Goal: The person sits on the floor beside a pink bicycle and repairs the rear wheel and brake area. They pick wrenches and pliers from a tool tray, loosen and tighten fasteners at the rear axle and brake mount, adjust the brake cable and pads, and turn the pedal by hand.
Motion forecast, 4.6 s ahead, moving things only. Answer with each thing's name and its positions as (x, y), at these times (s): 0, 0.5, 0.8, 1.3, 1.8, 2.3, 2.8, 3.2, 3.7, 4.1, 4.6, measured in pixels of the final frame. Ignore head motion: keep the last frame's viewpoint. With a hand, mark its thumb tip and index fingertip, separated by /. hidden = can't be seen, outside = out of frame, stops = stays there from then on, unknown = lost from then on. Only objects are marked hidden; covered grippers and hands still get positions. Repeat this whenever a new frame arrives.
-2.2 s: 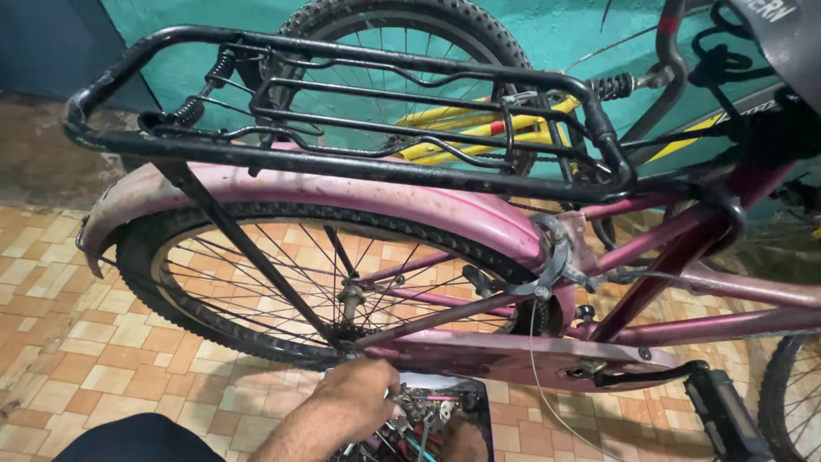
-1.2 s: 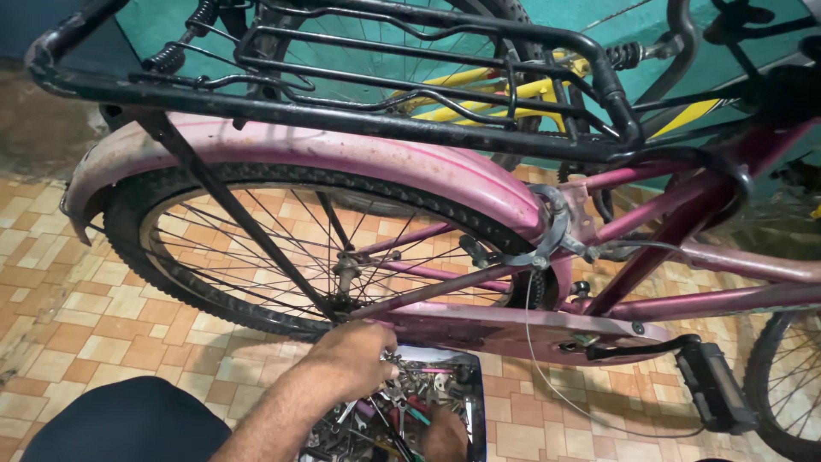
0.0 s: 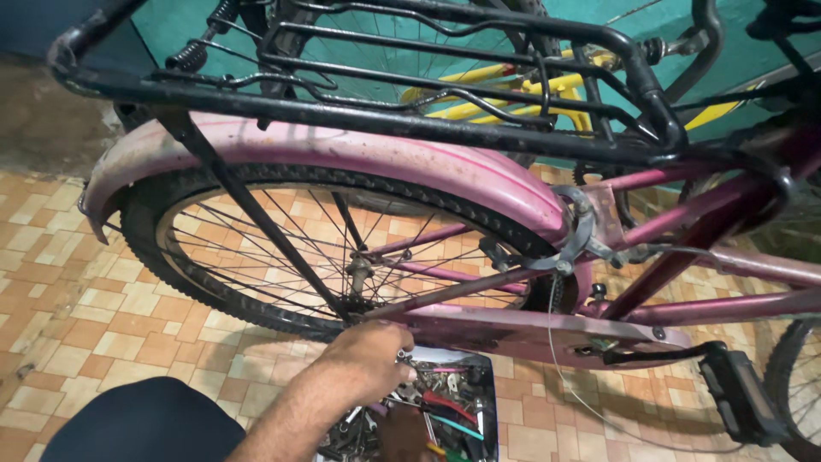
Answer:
small steel wrench: (404, 357) (394, 357) (402, 371) (379, 352) (357, 334) (363, 329) (364, 325) (368, 323) (365, 331) (370, 323) (367, 321)
left hand: (410, 378)/(407, 349) (400, 376)/(394, 345) (408, 389)/(402, 362) (351, 348)/(347, 345) (337, 325)/(339, 322) (342, 323)/(349, 315) (335, 319)/(345, 311) (338, 316)/(345, 313) (344, 319)/(333, 311) (350, 315)/(345, 312) (344, 316)/(339, 310)
right hand: (380, 422)/(386, 404) (350, 406)/(354, 398) (354, 400)/(358, 395) (369, 377)/(367, 370) (368, 333)/(375, 321) (381, 327)/(384, 314) (379, 323)/(387, 320) (383, 326)/(397, 326) (379, 341)/(386, 331) (395, 343)/(391, 329) (393, 340)/(390, 329)

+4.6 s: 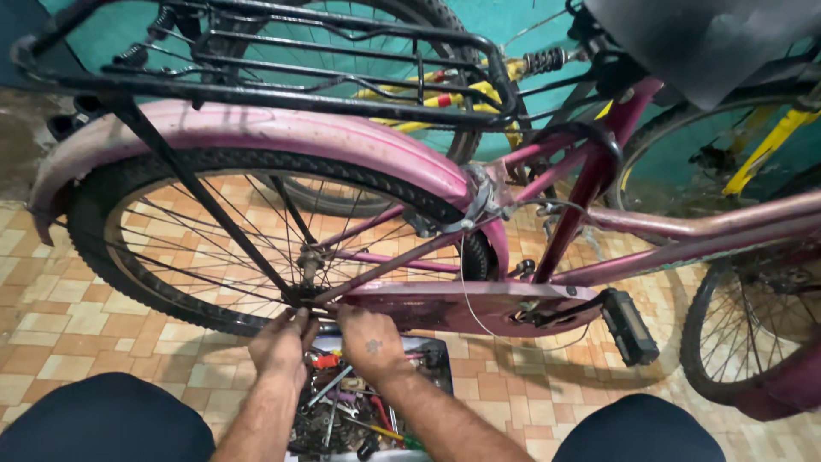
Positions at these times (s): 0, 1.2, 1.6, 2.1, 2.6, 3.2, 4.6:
right hand: (349, 328)/(346, 319) (351, 331)/(348, 319) (345, 343)/(343, 328) (347, 334)/(339, 312) (348, 327)/(347, 320) (337, 332)/(336, 325) (327, 332)/(333, 331)

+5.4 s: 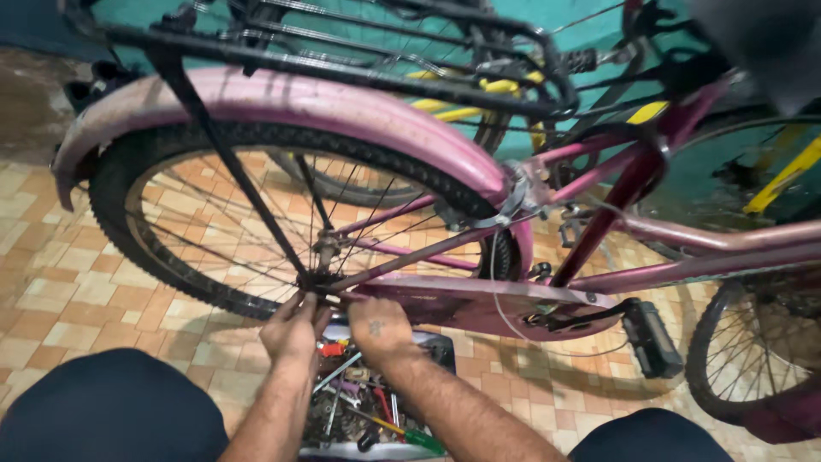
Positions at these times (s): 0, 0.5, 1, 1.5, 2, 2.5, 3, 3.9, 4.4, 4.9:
red-handled pliers: (408, 384) (408, 384) (408, 384) (408, 384) (408, 384) (408, 384) (408, 384) (383, 406) (389, 403) (395, 401)
left hand: (310, 297)/(308, 291) (314, 299)/(307, 290) (305, 303)/(302, 300) (314, 349)/(322, 350) (300, 342)/(311, 345) (288, 353)/(297, 368) (309, 353)/(321, 369) (315, 355)/(330, 366) (316, 352)/(328, 367) (374, 338)/(367, 333)
right hand: (363, 324)/(360, 317) (355, 327)/(353, 326) (347, 328)/(346, 323) (373, 427)/(384, 413) (366, 421)/(373, 415) (354, 421)/(347, 405) (368, 424)/(363, 410) (392, 402)/(386, 386) (385, 403)/(386, 387) (424, 394)/(421, 387)

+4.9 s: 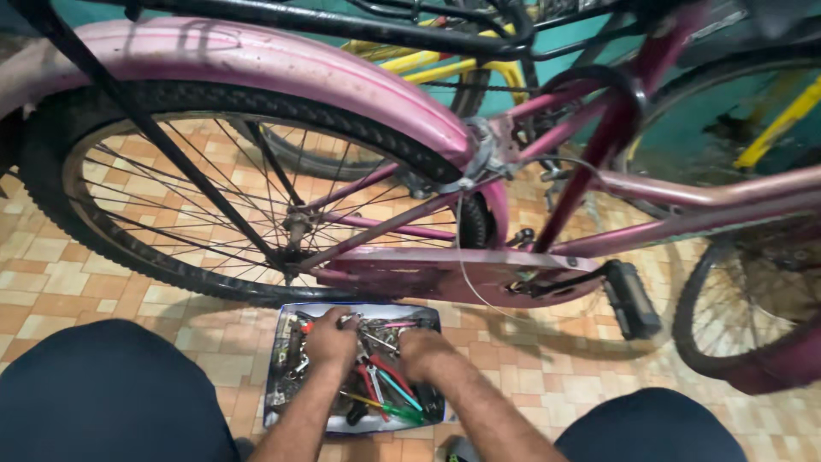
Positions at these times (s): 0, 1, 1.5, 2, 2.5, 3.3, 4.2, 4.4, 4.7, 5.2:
black bicycle pedal: (630, 300) (630, 300) (623, 285) (634, 302) stops
dark-handled screwdriver: (387, 344) (417, 347) (605, 286) (612, 271) (596, 247) stops
left hand: (357, 314)/(351, 309) (386, 303)/(393, 312) (523, 264)/(526, 275) (547, 258)/(551, 253) (560, 249)/(569, 247) (540, 250)/(544, 258) (534, 246)/(545, 253) (545, 258)/(549, 253) stops
right hand: (410, 367)/(408, 359) (418, 356)/(422, 341) (596, 301)/(593, 286) (640, 289)/(610, 272) (599, 256)/(616, 243) (603, 248)/(610, 239) (611, 240)/(617, 245) stops

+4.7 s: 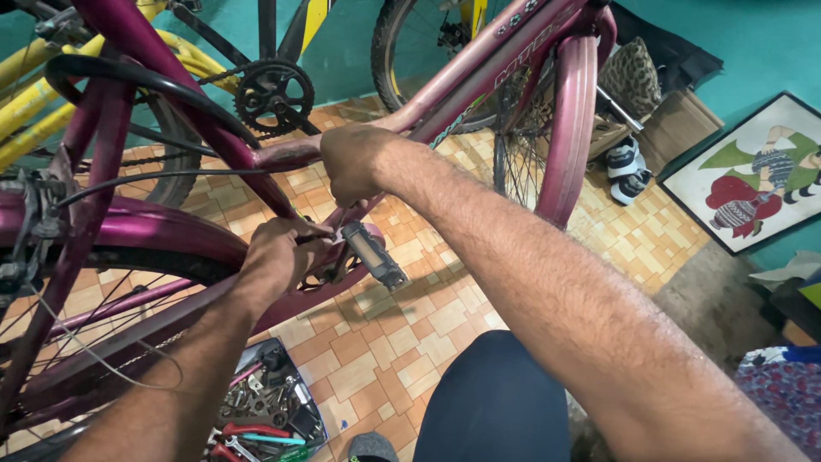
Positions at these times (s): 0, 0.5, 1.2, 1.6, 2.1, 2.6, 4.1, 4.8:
right hand: (350, 198)/(358, 200) (350, 200)/(360, 200) (343, 225)/(355, 199) (339, 218)/(341, 209) (338, 223)/(345, 215) (347, 216)/(344, 211) (337, 225)/(340, 200) (343, 215)/(339, 200)

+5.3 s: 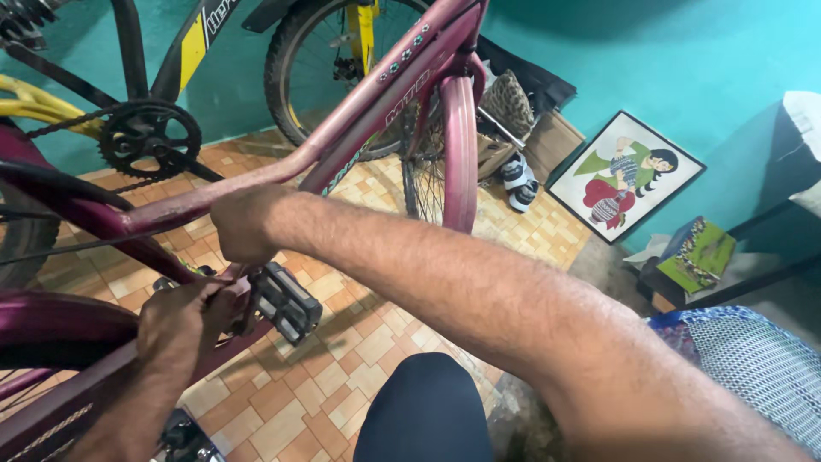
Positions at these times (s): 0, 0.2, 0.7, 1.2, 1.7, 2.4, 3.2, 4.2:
right hand: (236, 274)/(248, 247) (239, 264)/(233, 245) (255, 262)/(254, 249) (231, 261)/(221, 240) (236, 264)/(217, 242) (242, 267)/(234, 242) (242, 271)/(236, 242) (245, 261)/(247, 239)

